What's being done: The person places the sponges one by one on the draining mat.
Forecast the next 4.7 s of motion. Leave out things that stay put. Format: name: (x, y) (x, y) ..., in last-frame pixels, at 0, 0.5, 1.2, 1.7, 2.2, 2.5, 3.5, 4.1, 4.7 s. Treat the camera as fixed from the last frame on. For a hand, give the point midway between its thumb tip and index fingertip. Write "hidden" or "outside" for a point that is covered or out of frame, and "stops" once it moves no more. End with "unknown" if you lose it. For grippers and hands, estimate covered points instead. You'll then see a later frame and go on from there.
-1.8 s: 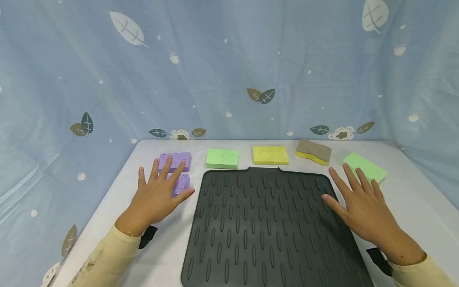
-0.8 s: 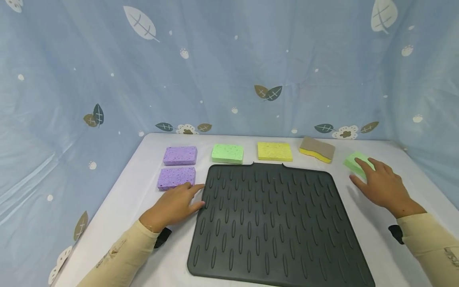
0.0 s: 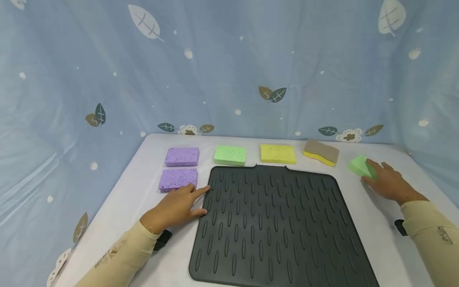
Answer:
light green sponge: (365, 167) (364, 168) (360, 168) (341, 174) (327, 179) (324, 181) (318, 184) stops
right hand: (369, 169) (372, 171) (363, 170) (343, 176) (329, 183) (323, 184) (320, 186) (318, 186) (317, 169)

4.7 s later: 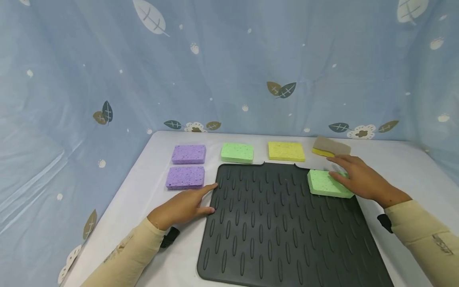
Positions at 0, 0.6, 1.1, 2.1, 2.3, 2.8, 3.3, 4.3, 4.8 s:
tan and yellow scrub sponge: (331, 148) (331, 148) (331, 148) (329, 148) (329, 148) (331, 149) (339, 145) (344, 159) (341, 175)
right hand: (328, 167) (337, 155) (333, 152) (334, 150) (334, 151) (336, 152) (345, 148) (351, 165) (348, 182)

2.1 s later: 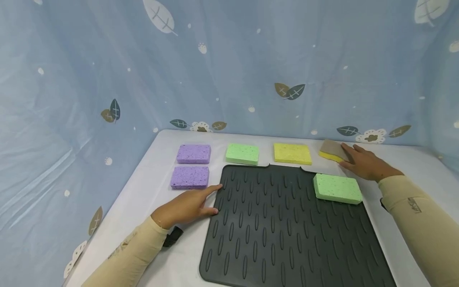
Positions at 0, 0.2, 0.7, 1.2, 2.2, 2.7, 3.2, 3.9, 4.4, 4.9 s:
tan and yellow scrub sponge: (337, 151) (337, 152) (339, 152) (348, 149) (352, 164) (348, 180) (346, 202) (345, 219) stops
right hand: (342, 154) (342, 155) (344, 156) (354, 153) (360, 170) (356, 187) (351, 208) (347, 226) stops

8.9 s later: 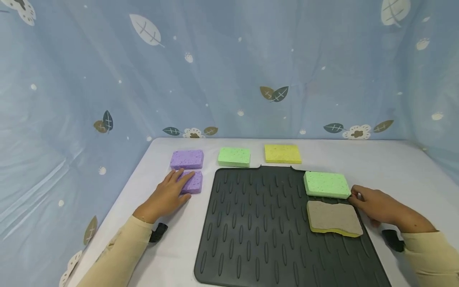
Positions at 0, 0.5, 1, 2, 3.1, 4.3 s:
purple sponge: (184, 182) (184, 181) (186, 182) (197, 178) (236, 203) (281, 212)
left hand: (188, 185) (186, 184) (186, 184) (197, 181) (239, 209) (286, 219)

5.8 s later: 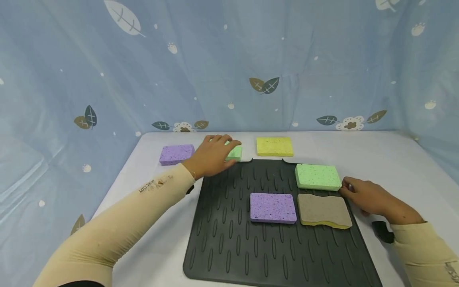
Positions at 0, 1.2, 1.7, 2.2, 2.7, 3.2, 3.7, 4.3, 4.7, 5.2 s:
purple sponge: (177, 154) (179, 154) (184, 146) (211, 148) (241, 150) (268, 165) (275, 171) (275, 177) stops
left hand: (239, 154) (178, 156) (184, 148) (212, 149) (243, 153) (270, 167) (278, 172) (280, 179) stops

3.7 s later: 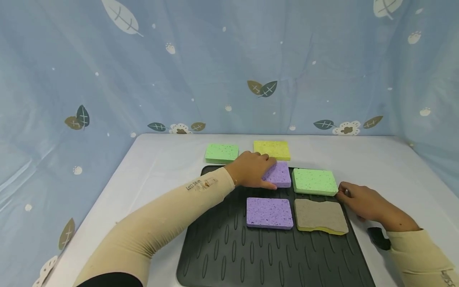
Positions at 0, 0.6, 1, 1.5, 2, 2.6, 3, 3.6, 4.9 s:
yellow sponge: (272, 149) (272, 149) (272, 149) (272, 149) (272, 149) (272, 149) (272, 149) (273, 149) (251, 152)
left hand: (275, 176) (277, 183) (277, 183) (278, 183) (278, 162) (270, 152) (270, 154) (269, 152) (240, 160)

